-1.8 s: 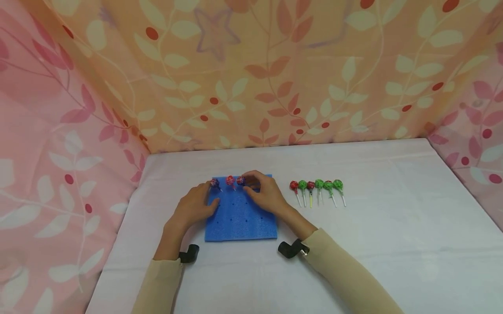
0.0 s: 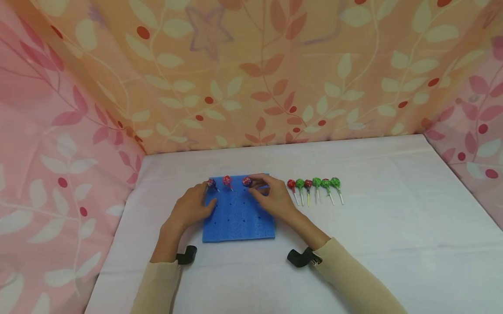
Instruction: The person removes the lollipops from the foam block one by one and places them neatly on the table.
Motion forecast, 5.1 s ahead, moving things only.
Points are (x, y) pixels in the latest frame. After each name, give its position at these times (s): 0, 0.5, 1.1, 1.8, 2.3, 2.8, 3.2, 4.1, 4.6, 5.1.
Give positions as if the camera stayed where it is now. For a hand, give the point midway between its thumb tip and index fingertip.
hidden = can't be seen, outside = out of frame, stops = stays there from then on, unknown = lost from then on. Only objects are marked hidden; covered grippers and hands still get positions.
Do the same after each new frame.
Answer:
purple lollipop: (247, 181) (259, 183) (274, 182) (292, 180) (304, 178) (317, 178) (324, 177) (341, 178) (346, 178) (345, 181)
right hand: (247, 185) (259, 187) (275, 186) (293, 185) (307, 183) (319, 183) (326, 181) (344, 182) (350, 183) (350, 184)

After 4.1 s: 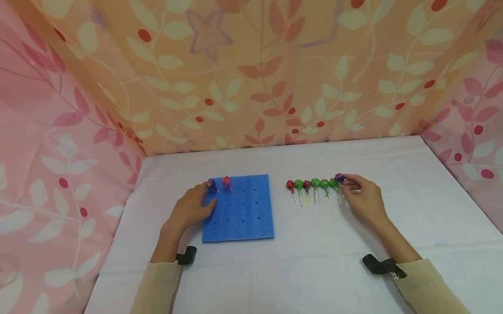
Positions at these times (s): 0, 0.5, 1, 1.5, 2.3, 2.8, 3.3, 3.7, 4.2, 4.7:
right hand: (342, 182) (349, 183) (348, 184) (348, 183) (333, 181) (315, 181) (302, 180) (292, 181) (274, 182) (263, 184)

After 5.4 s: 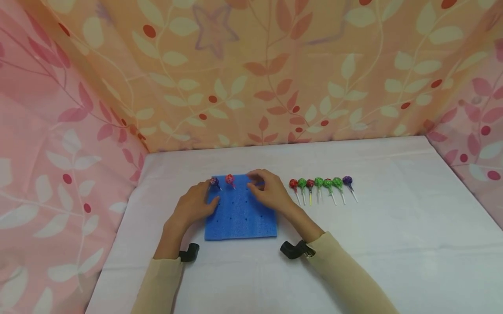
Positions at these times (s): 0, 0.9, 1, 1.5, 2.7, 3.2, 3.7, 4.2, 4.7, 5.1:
pink lollipop: (229, 179) (229, 178) (229, 179) (231, 181) (240, 178) (260, 177) (272, 178) (282, 176) (294, 175) (308, 175)
right hand: (246, 181) (230, 183) (229, 183) (229, 183) (238, 181) (259, 181) (272, 182) (283, 181) (295, 179) (308, 180)

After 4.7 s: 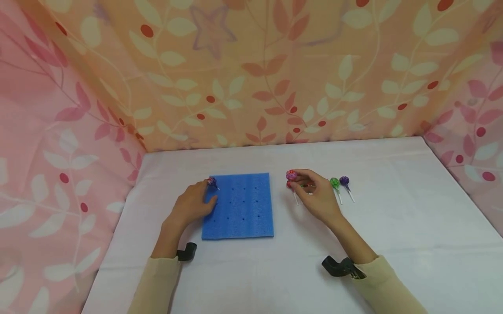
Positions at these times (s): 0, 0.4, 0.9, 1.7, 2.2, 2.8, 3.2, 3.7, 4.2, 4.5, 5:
pink lollipop: (291, 175) (305, 175) (314, 176) (326, 173) (337, 172) (349, 172) (352, 173) (354, 178) stops
right hand: (292, 179) (305, 180) (314, 180) (328, 177) (339, 176) (350, 176) (354, 178) (357, 182) (355, 184) (355, 183) (352, 178)

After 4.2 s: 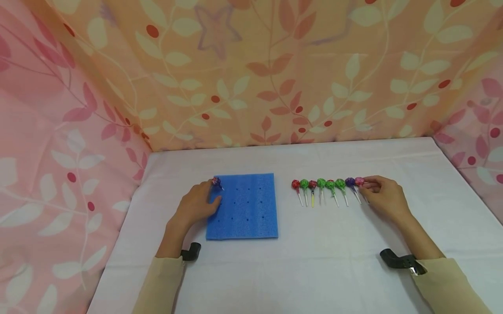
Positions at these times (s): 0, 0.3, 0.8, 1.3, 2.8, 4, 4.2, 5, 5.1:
right hand: (362, 185) (362, 184) (359, 180) (338, 180) (287, 184) (250, 186) (241, 186) (219, 185) (218, 185)

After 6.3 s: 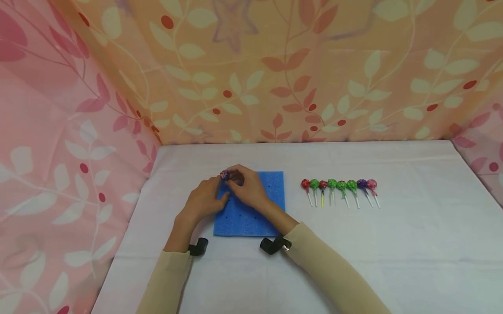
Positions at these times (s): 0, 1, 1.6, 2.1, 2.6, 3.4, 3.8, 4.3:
purple lollipop: (225, 175) (259, 182) (287, 182) (300, 176) (320, 170) (346, 166) (354, 167) (368, 168)
right hand: (224, 178) (260, 187) (287, 187) (300, 182) (320, 174) (347, 171) (355, 172) (371, 173)

